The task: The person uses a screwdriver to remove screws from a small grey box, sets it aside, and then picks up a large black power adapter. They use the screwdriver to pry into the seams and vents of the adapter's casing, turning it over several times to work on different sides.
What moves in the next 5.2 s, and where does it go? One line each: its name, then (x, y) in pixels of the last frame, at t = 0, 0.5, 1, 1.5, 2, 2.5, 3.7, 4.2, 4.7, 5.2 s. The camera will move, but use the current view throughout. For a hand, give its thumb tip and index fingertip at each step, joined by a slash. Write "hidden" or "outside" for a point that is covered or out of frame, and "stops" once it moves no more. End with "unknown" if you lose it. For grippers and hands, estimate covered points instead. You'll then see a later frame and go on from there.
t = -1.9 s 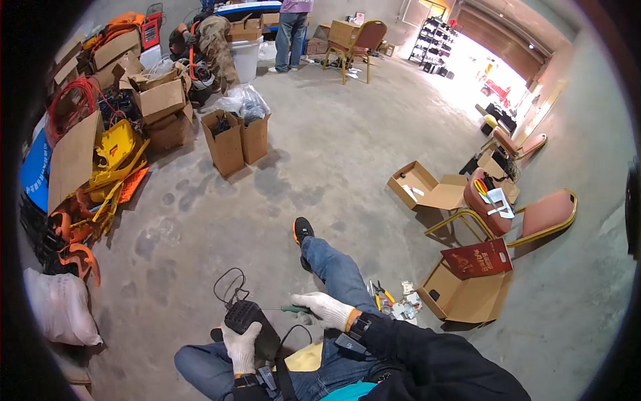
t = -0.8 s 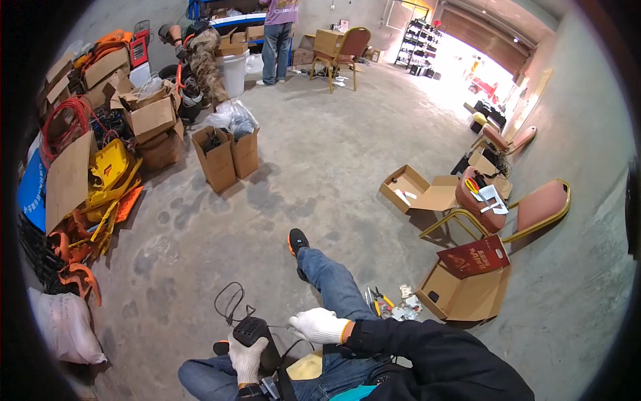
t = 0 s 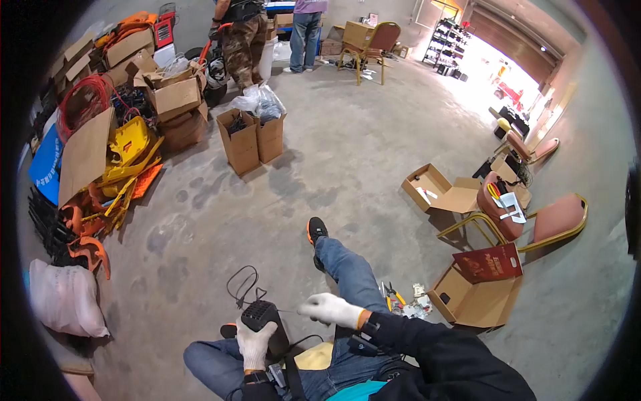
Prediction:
green-handled screwdriver: (299, 313) (299, 311) (297, 308) (295, 304) (292, 302) (292, 303) (300, 300) (292, 302) stops
right hand: (303, 307)/(306, 311) (304, 316)/(305, 309) (301, 302)/(305, 311) (302, 296)/(307, 295) stops

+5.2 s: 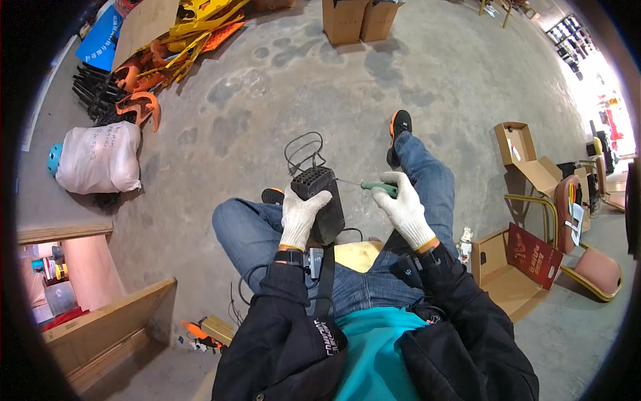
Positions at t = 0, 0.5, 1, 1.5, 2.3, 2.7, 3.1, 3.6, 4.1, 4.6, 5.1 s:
left hand: (322, 196)/(309, 184) (324, 196)/(309, 184) (324, 196)/(308, 184) (325, 197)/(306, 186) (324, 196)/(306, 185) (324, 195)/(309, 181) (325, 194)/(314, 179) (326, 196)/(314, 179) (326, 196)/(314, 178) (326, 194)/(317, 178) (329, 194)/(319, 175)

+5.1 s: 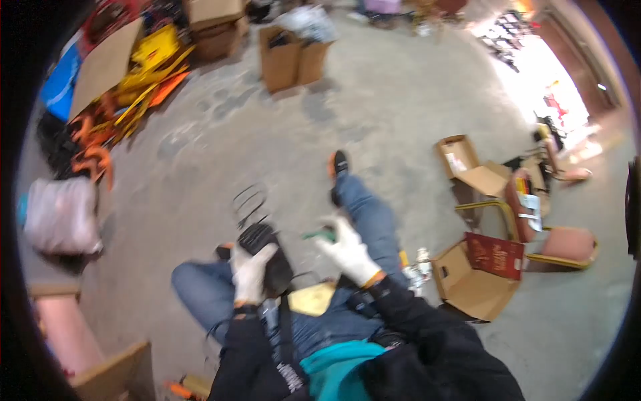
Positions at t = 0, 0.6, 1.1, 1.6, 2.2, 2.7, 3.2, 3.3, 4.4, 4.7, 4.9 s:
green-handled screwdriver: (311, 235) (310, 236) (309, 238) (309, 236) (318, 225) (303, 227) stops
right hand: (317, 238)/(325, 220) (320, 240)/(323, 223) (321, 237)/(322, 227) (321, 243)/(323, 226) (330, 225)/(326, 225) (288, 233)/(295, 240) (282, 230)/(291, 238) (283, 230)/(291, 241) stops

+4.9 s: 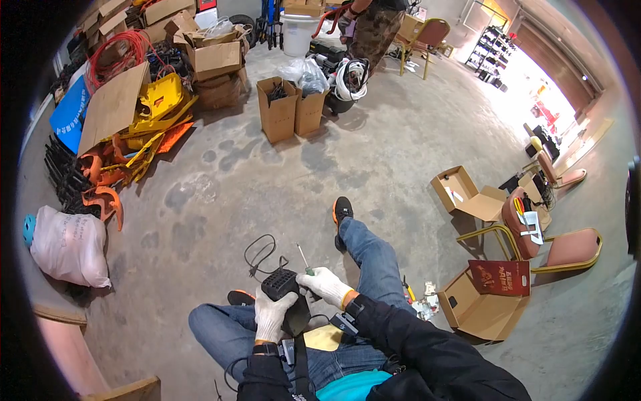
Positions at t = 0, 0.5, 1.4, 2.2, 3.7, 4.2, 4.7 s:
black power adapter with cords: (288, 300) (277, 297) (274, 297) (274, 287) (258, 274) (261, 274) (268, 274)
green-handled screwdriver: (309, 271) (319, 270) (329, 260) (311, 274) (307, 310) (307, 310) (309, 315)
left hand: (294, 295)/(280, 282) (279, 289)/(257, 284) (272, 286)/(255, 283) (258, 282)/(257, 276) (272, 284)/(262, 273) (275, 285)/(264, 273) (283, 291)/(267, 272)
right hand: (297, 277)/(302, 288) (309, 279)/(312, 284) (317, 264)/(317, 265) (299, 285)/(298, 285) (314, 314)/(311, 313) (313, 314)/(310, 313) (316, 320)/(312, 325)

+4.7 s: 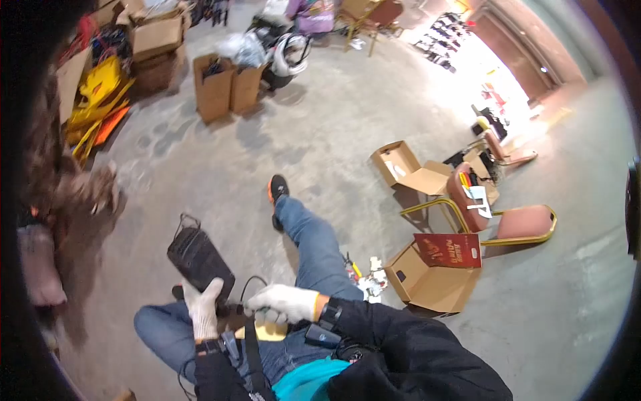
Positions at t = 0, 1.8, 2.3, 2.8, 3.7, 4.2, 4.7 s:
green-handled screwdriver: (248, 306) (237, 298) (243, 307) (242, 298) (248, 306) (253, 302) (250, 300)
right hand: (256, 311)/(253, 316) (245, 298)/(250, 293) (253, 314)/(254, 310) (259, 295)/(251, 295) (248, 302)/(260, 314) (250, 296)/(258, 312) (249, 298)/(256, 306)

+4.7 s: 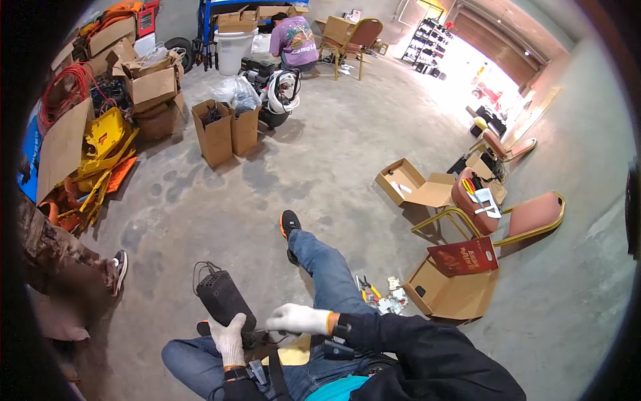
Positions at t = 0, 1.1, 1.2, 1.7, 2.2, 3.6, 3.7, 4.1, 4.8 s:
right hand: (270, 327)/(277, 334) (270, 333)/(274, 328) (267, 330)/(270, 324) (269, 319)/(273, 314) (268, 314)/(273, 310) (269, 311)/(274, 311) (269, 313)/(277, 317) (267, 315)/(270, 308) (276, 323)/(271, 313)

